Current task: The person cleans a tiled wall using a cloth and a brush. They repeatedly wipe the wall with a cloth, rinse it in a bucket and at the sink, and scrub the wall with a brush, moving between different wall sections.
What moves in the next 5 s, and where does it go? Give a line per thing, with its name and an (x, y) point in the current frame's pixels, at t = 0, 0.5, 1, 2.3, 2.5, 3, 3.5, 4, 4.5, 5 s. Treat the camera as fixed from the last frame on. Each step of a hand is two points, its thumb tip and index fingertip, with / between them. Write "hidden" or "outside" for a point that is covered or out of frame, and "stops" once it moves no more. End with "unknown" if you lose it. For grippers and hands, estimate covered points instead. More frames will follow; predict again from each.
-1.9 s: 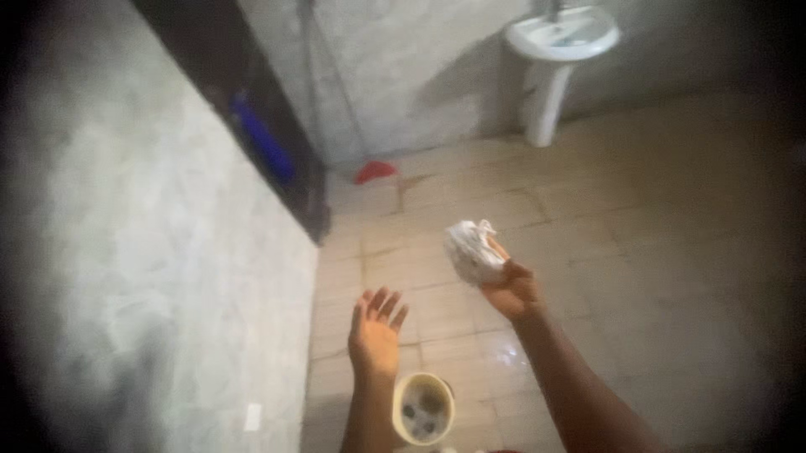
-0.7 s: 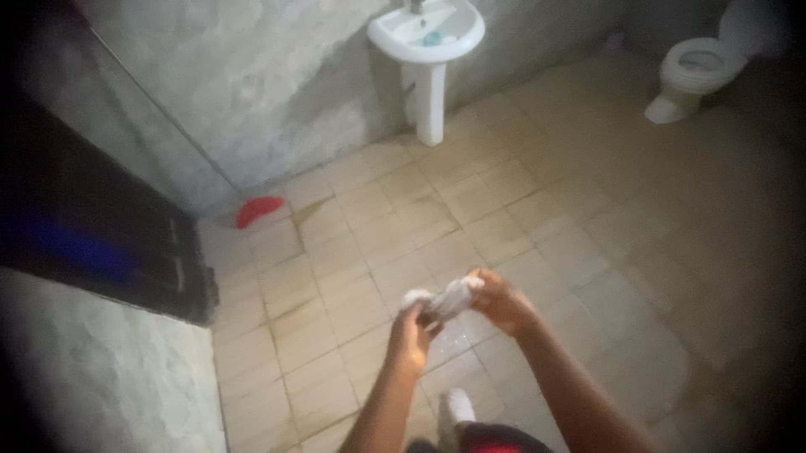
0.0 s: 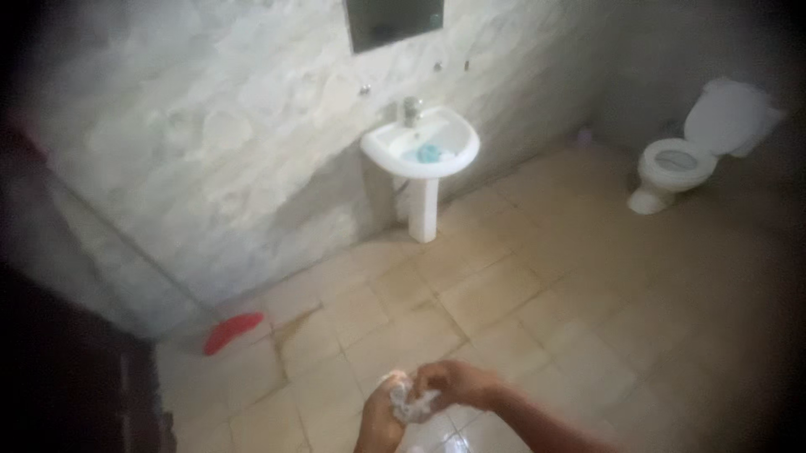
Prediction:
white cloth: (408, 399) (396, 272) (405, 196) (428, 159) (432, 149) (431, 148) (431, 150) (429, 157) (446, 151) (443, 164)
left hand: (404, 383)/(412, 376) (388, 257)/(403, 263) (411, 200)/(410, 207) (412, 151)/(425, 149) (424, 138)/(432, 136) (442, 144)/(434, 137) (425, 138)/(435, 138) (419, 144)/(429, 144) (449, 156)/(445, 154) (453, 178)/(451, 176)
right hand: (427, 405)/(417, 393) (389, 249)/(388, 243) (402, 170)/(400, 172) (420, 99)/(419, 110) (437, 106)/(435, 113) (461, 138)/(456, 144) (451, 131)/(448, 137) (421, 117)/(418, 91) (440, 144)/(441, 142) (440, 152)/(440, 154)

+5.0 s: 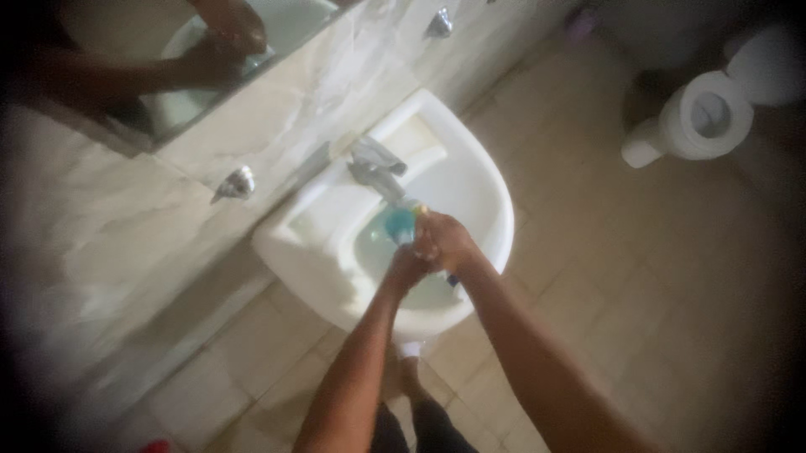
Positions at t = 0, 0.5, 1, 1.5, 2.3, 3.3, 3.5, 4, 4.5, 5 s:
white cloth: (424, 244) (404, 234) (377, 221) (220, 378) outside outside outside outside outside outside
left hand: (437, 259)/(434, 253) (429, 243)/(421, 250) (395, 253)/(391, 261) (221, 392)/(226, 366) outside outside outside outside outside outside
right hand: (422, 236)/(422, 237) (416, 210)/(415, 208) (373, 223)/(375, 224) (224, 361)/(215, 347) outside outside outside outside unknown

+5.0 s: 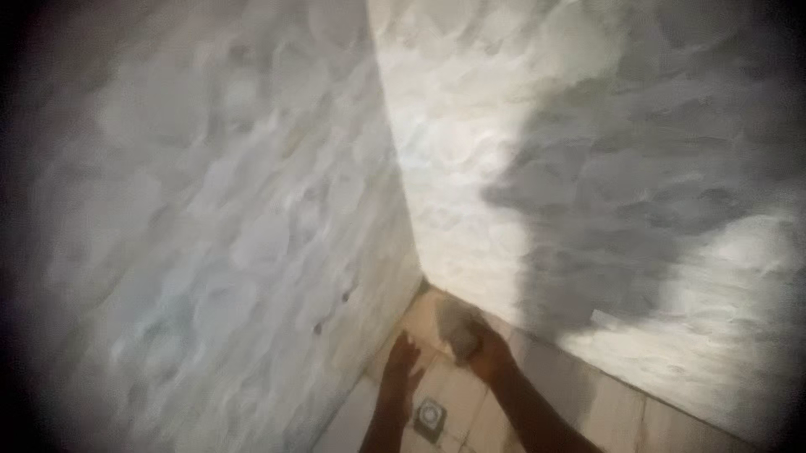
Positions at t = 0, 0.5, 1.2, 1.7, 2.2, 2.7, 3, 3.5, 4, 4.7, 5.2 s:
white cloth: (457, 327) (439, 185) (495, 144) (521, 145) (590, 127) outside outside outside outside outside outside
left hand: (406, 348)/(403, 332) (427, 185)/(445, 192) (471, 127)/(492, 140) (503, 120)/(532, 107) (439, 18)/(504, 17) outside outside outside outside outside outside
right hand: (463, 314)/(447, 308) (440, 211)/(439, 202) (499, 159)/(507, 132) (523, 148)/(540, 138) (612, 133)/(621, 106) outside outside outside outside outside outside

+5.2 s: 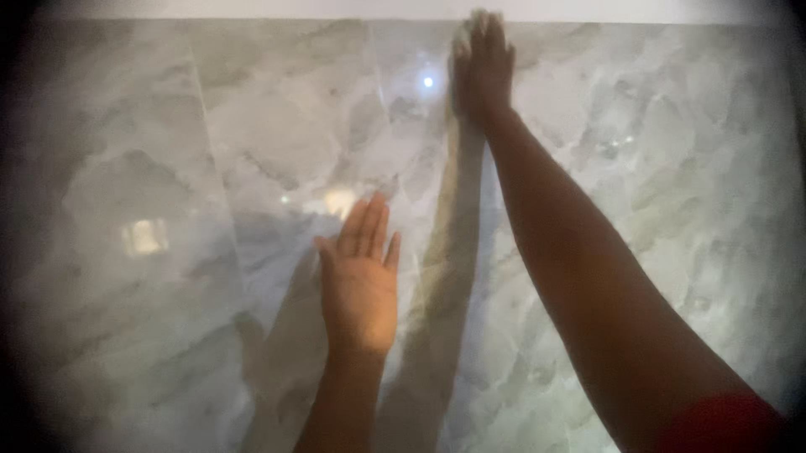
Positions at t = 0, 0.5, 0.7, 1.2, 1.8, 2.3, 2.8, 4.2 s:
white cloth: (469, 50) (517, 78) (464, 49) (453, 153) (388, 158) (305, 163) (252, 151) (204, 335)
left hand: (319, 240)/(364, 201) (306, 251)/(353, 209) (291, 253)/(339, 210) (266, 284)/(311, 236) (241, 322)/(280, 263) (236, 331)/(282, 266) (175, 363)/(233, 293) (122, 437)/(173, 364)
right hand: (457, 55)/(477, 20) (503, 86)/(521, 53) (450, 68)/(464, 29) (443, 167)/(449, 151) (388, 175)/(385, 148) (308, 165)/(299, 129) (260, 175)/(249, 135) (228, 355)/(195, 325)

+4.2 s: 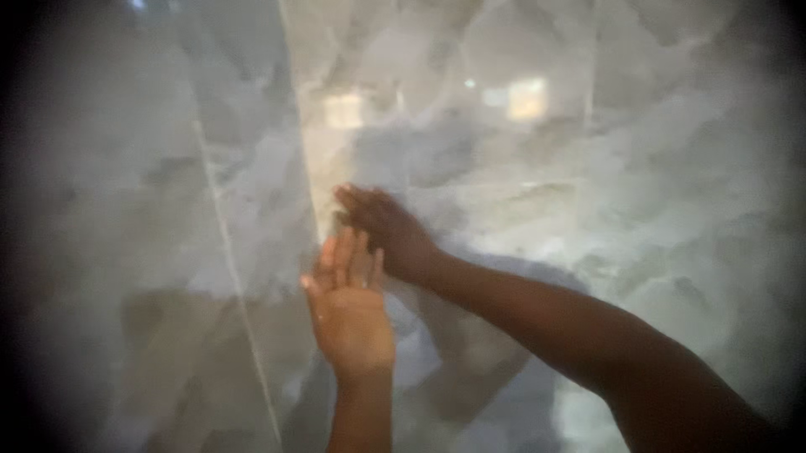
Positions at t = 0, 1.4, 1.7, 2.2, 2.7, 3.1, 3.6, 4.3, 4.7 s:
white cloth: (345, 216) (783, 206) (718, 280) (777, 291) (707, 309) (614, 351) (549, 186) (442, 211) (394, 170)
left hand: (305, 280)/(333, 233) (515, 289)/(525, 260) (556, 294)/(583, 267) (556, 286)/(582, 255) (544, 317)/(569, 286) (490, 320)/(526, 291) (423, 326)/(454, 275) (324, 365)/(370, 301) (299, 415)/(338, 350)
right hand: (362, 238)/(338, 206) (792, 203)/outside (708, 270)/(745, 253) (753, 287)/(790, 277) (700, 315)/(729, 300) (612, 352)/(638, 335) (523, 212)/(534, 174) (451, 232)/(440, 199) (399, 189)/(397, 154)

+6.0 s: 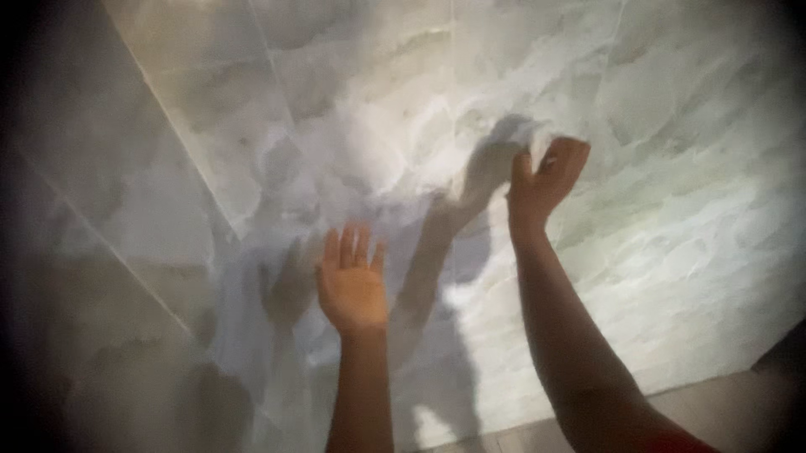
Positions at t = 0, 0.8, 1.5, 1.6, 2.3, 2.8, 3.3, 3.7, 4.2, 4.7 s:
white cloth: (539, 146) (388, 172) (565, 224) (622, 226) (662, 222) (517, 231) (447, 239) (404, 204) (311, 245) (444, 305)
left hand: (319, 262)/(333, 230) (289, 264)/(308, 231) (488, 216)/(508, 203) (496, 215)/(514, 204) (478, 228)/(489, 211) (391, 242)/(405, 219) (289, 313)/(306, 289) (249, 351)/(265, 321) (266, 359)/(281, 331) (345, 347)/(361, 336)
right hand: (529, 161)/(545, 158) (392, 174)/(394, 165) (571, 215)/(573, 216) (632, 216)/(635, 215) (655, 225)/(662, 223) (520, 242)/(528, 230) (428, 250)/(441, 235) (389, 216)/(397, 202) (323, 262)/(301, 253) (454, 324)/(453, 316)

